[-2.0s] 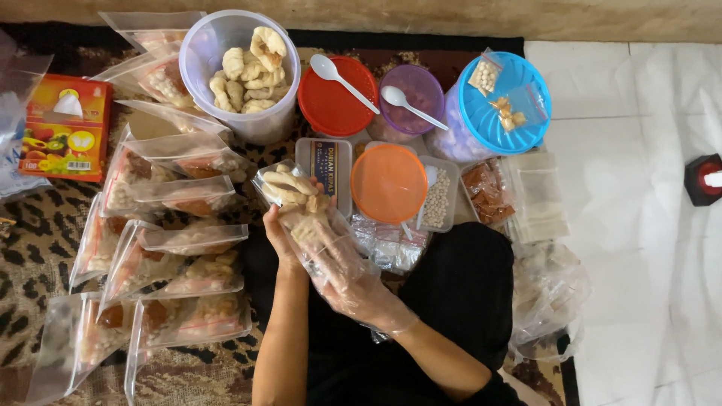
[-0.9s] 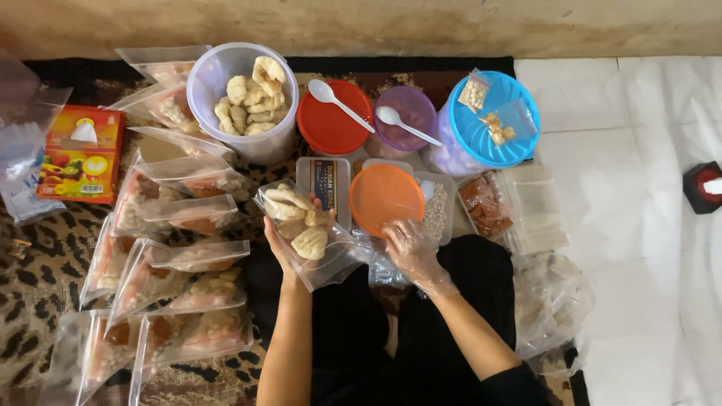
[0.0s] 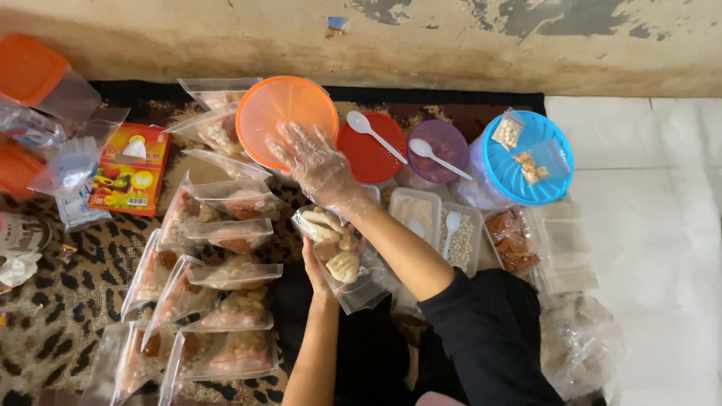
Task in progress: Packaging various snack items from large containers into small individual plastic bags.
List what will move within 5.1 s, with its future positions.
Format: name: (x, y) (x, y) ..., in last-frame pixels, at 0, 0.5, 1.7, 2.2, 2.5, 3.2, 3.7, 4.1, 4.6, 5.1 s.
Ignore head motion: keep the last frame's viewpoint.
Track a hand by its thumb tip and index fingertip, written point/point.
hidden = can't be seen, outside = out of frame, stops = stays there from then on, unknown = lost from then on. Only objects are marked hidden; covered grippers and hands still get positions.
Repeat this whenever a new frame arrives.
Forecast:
clear zip bag of pale crackers: (336, 253) (336, 251) (339, 259) (391, 314) (419, 327) (403, 305) (409, 299) (401, 310) (390, 299) (393, 300)
small sachet of yellow snack pieces: (537, 165) (537, 165) (537, 165) (537, 165) (537, 165) (527, 161) (513, 167) (563, 181) (502, 335) (448, 345)
left hand: (303, 235)/(338, 220) (303, 224)/(341, 212) (305, 242)/(341, 229) (365, 298)/(392, 277) (393, 308)/(419, 290) (378, 285)/(400, 266) (388, 279)/(408, 262) (377, 292)/(400, 273) (361, 284)/(383, 271) (373, 289)/(392, 274)
right hand: (280, 167)/(271, 143) (273, 167)/(267, 137) (419, 302)/(405, 295) (411, 367)/(411, 343) (438, 368)/(440, 356) (536, 159)/(573, 140) (505, 170)/(548, 141) (556, 185)/(572, 176) (516, 356)/(533, 327) (487, 392)/(468, 376)

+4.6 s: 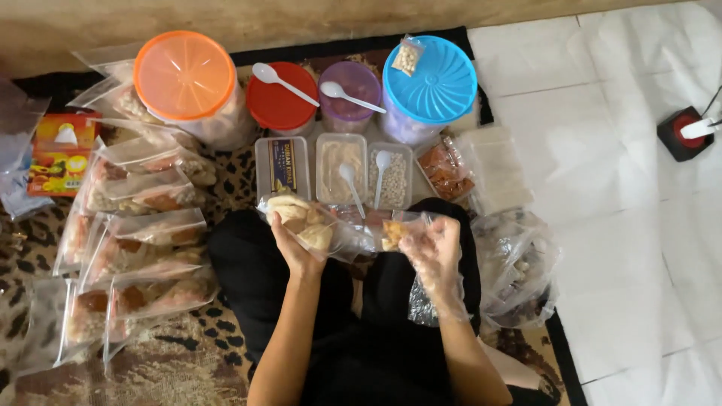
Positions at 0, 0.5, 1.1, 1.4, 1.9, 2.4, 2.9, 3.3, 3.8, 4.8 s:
clear zip bag of pale crackers: (307, 226) (309, 226) (297, 229) (296, 228) (297, 224) (301, 219) (303, 215) (312, 217) (312, 215) (350, 242)
small sachet of yellow snack pieces: (398, 232) (332, 240) (309, 231) (306, 229) (306, 230) hidden hidden hidden hidden hidden
left hand: (273, 213)/(299, 202) (283, 215)/(310, 204) (279, 221)/(311, 206) (274, 217)/(308, 204) (278, 217)/(311, 201) (289, 217)/(315, 205) (295, 215)/(318, 204) (307, 217)/(325, 212) (276, 222)/(317, 197) (326, 263)/(335, 237)
right hand: (395, 239)/(417, 216) (354, 264)/(336, 253) (328, 276)/(301, 259) (349, 281)/(309, 260) (361, 265)/(304, 248) (357, 258)/(311, 239) (351, 264)/(320, 243) (364, 275)/(323, 243) (338, 248)/(325, 232) (378, 223)/(356, 213)

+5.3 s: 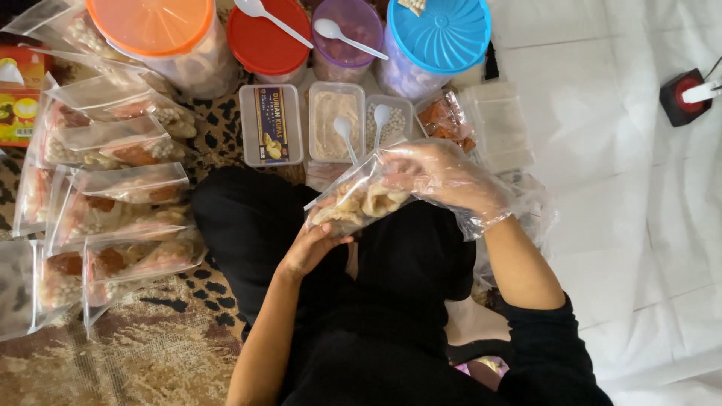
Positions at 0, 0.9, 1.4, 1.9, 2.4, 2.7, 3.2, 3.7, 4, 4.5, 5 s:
clear zip bag of pale crackers: (359, 200) (349, 205) (353, 211) (342, 208) (328, 209) (329, 207) (331, 205) (333, 211) (344, 222) (344, 233) (347, 233)
small sachet of white balls: (413, 5) (413, 5) (413, 5) (413, 5) outside outside outside (422, 58) (362, 150) (336, 208) (337, 213)
left hand: (329, 225)/(335, 198) (318, 228)/(325, 200) (365, 231)/(364, 198) (342, 217)/(341, 194) (329, 214)/(330, 198) (330, 211)/(330, 193) (330, 210)/(329, 193) (335, 219)/(331, 196) (347, 233)/(341, 202) (353, 247)/(343, 212) (359, 239)/(350, 210)
right hand: (386, 179)/(378, 157) (381, 173)/(375, 177) (362, 185)/(360, 183) (407, 70)/(393, 78) outside outside outside (422, 37)/(415, 28) (368, 156)/(373, 136) (342, 214)/(348, 201) (346, 208)/(344, 195)

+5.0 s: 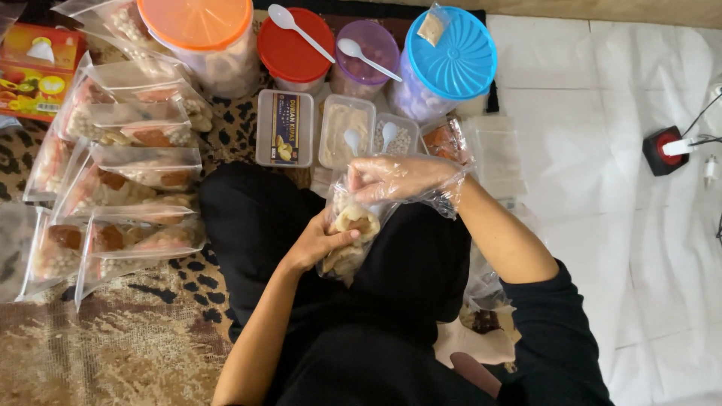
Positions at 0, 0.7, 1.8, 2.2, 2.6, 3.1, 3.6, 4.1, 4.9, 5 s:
clear zip bag of pale crackers: (351, 229) (352, 225) (338, 206) (342, 203) (341, 202) (333, 207) (340, 217) (340, 230) (341, 239) (341, 239)
small sachet of beige powder: (432, 27) (432, 27) (434, 25) (434, 24) (433, 25) (443, 37) (387, 108) (361, 156) (361, 199) (356, 202)
left hand: (363, 235)/(356, 209) (363, 231)/(355, 203) (341, 207)/(339, 196) (345, 203)/(342, 195) (345, 202)/(342, 194) (336, 208)/(335, 196) (347, 224)/(339, 199) (349, 242)/(342, 216) (350, 254)/(347, 225) (351, 253)/(347, 224)
right hand: (357, 198)/(355, 188) (350, 183)/(355, 185) (436, 24)/(448, 12) (430, 33)/(444, 20) (441, 17)/(446, 32) (455, 34)/(452, 44) (407, 110)/(402, 104) (364, 164)/(375, 166) (360, 208)/(373, 194) (362, 210)/(359, 186)

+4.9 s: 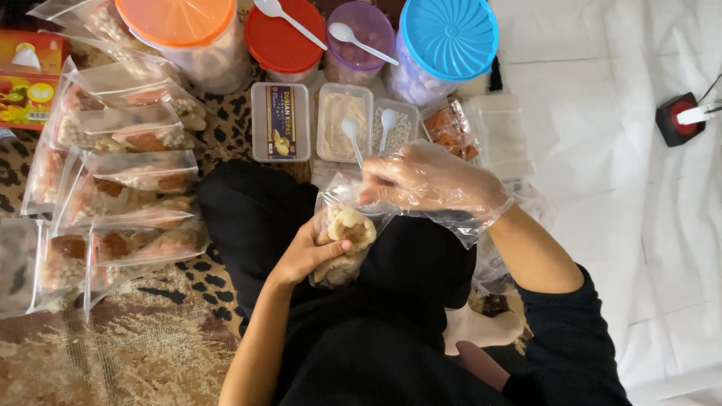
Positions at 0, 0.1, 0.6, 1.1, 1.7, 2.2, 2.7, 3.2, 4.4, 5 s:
clear zip bag of pale crackers: (344, 231) (345, 232) (344, 230) (345, 236) (344, 231) (340, 232) (341, 231) (344, 229) (330, 212) (343, 197)
small sachet of beige powder: (361, 192) (356, 195) (352, 196) (352, 204) hidden hidden hidden hidden hidden hidden
left hand: (355, 247)/(349, 217) (355, 246)/(349, 216) (356, 248)/(351, 215) (355, 253)/(352, 221) (357, 245)/(352, 218) (355, 249)/(351, 223) (354, 244)/(350, 221) (355, 242)/(350, 218) (328, 213)/(325, 199) (345, 198)/(349, 192)
right hand: (361, 202)/(373, 186) (363, 204)/(359, 178) (365, 205)/(359, 199) (358, 221)/(362, 227) (368, 211)/(369, 202) (361, 222)/(366, 204) (368, 210)/(368, 197) (370, 224)/(344, 174) (468, 120)/(467, 119) (456, 106)/(455, 114)

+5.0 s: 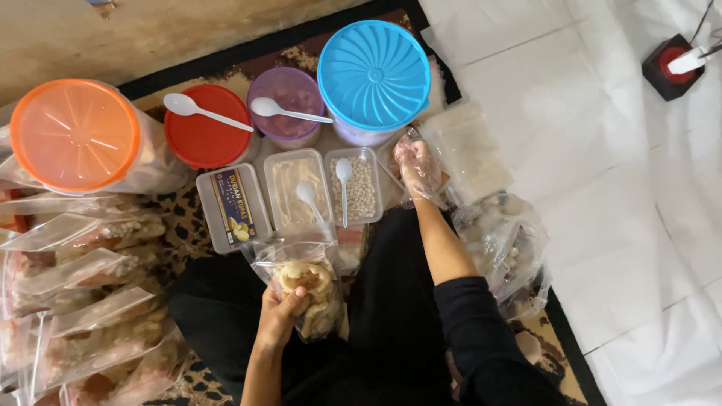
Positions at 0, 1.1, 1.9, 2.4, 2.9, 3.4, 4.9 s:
clear zip bag of pale crackers: (302, 285) (303, 328) (297, 335) (290, 343) (297, 337) (299, 325) (304, 334)
small sachet of red seasoning: (408, 147) (283, 332) (271, 339) (268, 321) hidden hidden hidden
left hand: (303, 289)/(310, 275) (317, 342)/(304, 320) (318, 348)/(305, 318) (268, 336)/(291, 311) (277, 314)/(294, 292) (261, 311)/(279, 283) (275, 307)/(298, 294)
right hand: (404, 147)/(408, 152) (295, 320)/(277, 321) (286, 346)/(267, 330) (273, 330)/(277, 319) (283, 347)/(298, 332) (263, 310)/(275, 293) (302, 311)/(286, 291)

